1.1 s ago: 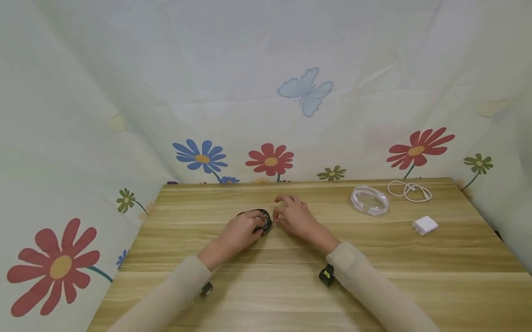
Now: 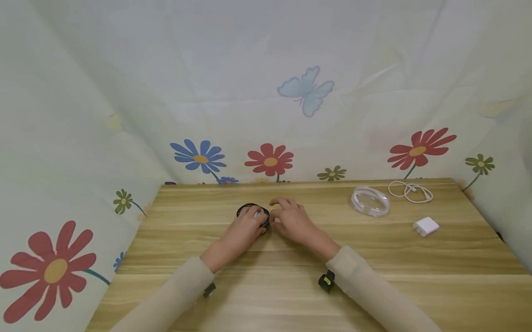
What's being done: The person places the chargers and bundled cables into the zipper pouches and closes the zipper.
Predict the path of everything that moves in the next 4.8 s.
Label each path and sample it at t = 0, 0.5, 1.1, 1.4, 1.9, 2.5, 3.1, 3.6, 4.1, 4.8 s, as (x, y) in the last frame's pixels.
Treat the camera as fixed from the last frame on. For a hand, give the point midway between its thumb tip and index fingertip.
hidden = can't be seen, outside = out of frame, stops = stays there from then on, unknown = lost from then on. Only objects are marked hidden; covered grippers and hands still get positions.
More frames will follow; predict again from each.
black-rimmed clear zipper pouch: (254, 218) (257, 220) (260, 220) (255, 219) (257, 216) (231, 216) stops
left hand: (261, 224) (259, 229) (258, 229) (243, 227) (256, 220) (231, 219) (240, 216) (277, 210) (336, 214) (366, 210)
right hand: (268, 222) (272, 220) (265, 228) (268, 222) (272, 221) (295, 223) (336, 218) (374, 203) (398, 199) (402, 200)

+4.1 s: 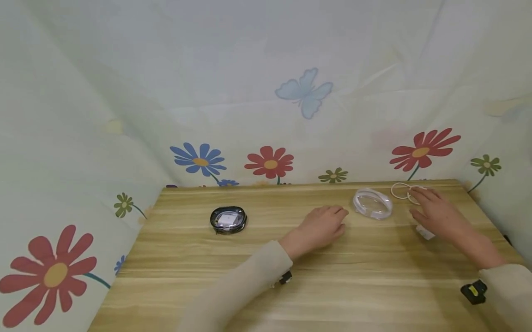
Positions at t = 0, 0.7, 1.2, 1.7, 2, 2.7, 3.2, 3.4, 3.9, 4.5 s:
white-rimmed clear zipper pouch: (372, 204) (373, 205) (363, 210) (360, 208) (358, 208) (353, 208) stops
coiled white cable: (410, 192) (410, 192) (412, 193) (407, 191) (404, 190) (397, 194) (394, 198) (387, 197) (388, 197) (388, 203)
left hand: (337, 217) (369, 213) (364, 215) (363, 215) (360, 217) (352, 213) (351, 214) stops

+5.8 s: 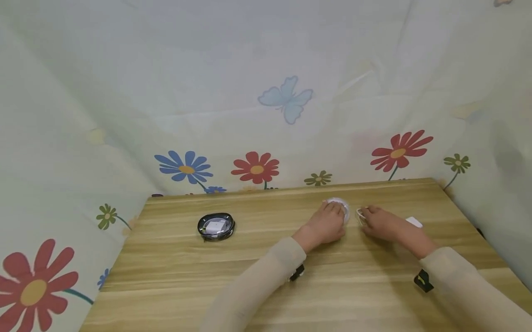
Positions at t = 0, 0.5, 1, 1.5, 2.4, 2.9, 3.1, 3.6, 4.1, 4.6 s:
white-rimmed clear zipper pouch: (337, 210) (337, 211) (336, 211) (335, 208) (336, 210) (335, 210) (330, 209) (317, 208) (316, 208) (312, 207)
coiled white cable: (362, 215) (362, 217) (365, 217) (362, 222) (352, 219) (351, 220) (349, 222) (344, 222) (334, 216) (335, 213)
left hand: (336, 218) (337, 214) (330, 205) (329, 204) (331, 204) (329, 205) (322, 205) (308, 206) stops
right hand: (354, 218) (359, 216) (363, 218) (357, 222) (350, 219) (346, 226) (344, 225) (344, 225) (329, 219) (333, 221)

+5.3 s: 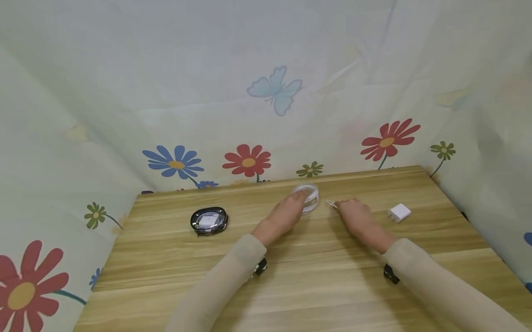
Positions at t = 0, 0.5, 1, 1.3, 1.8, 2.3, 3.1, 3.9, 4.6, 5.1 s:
coiled white cable: (334, 205) (338, 197) (333, 190) (326, 189) (321, 189) (310, 203) stops
right hand: (332, 208) (336, 201) (329, 194) (321, 191) (313, 192) (305, 203) (310, 201) (304, 201) (322, 202) (347, 205)

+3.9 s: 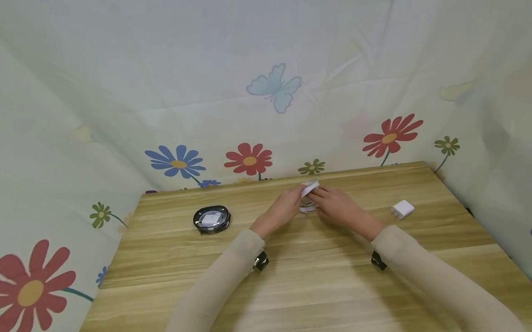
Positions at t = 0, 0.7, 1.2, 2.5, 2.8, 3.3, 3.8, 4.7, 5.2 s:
right hand: (305, 199) (323, 200) (349, 202) (386, 208) (392, 208) (391, 209) (387, 212) (385, 217) (382, 215)

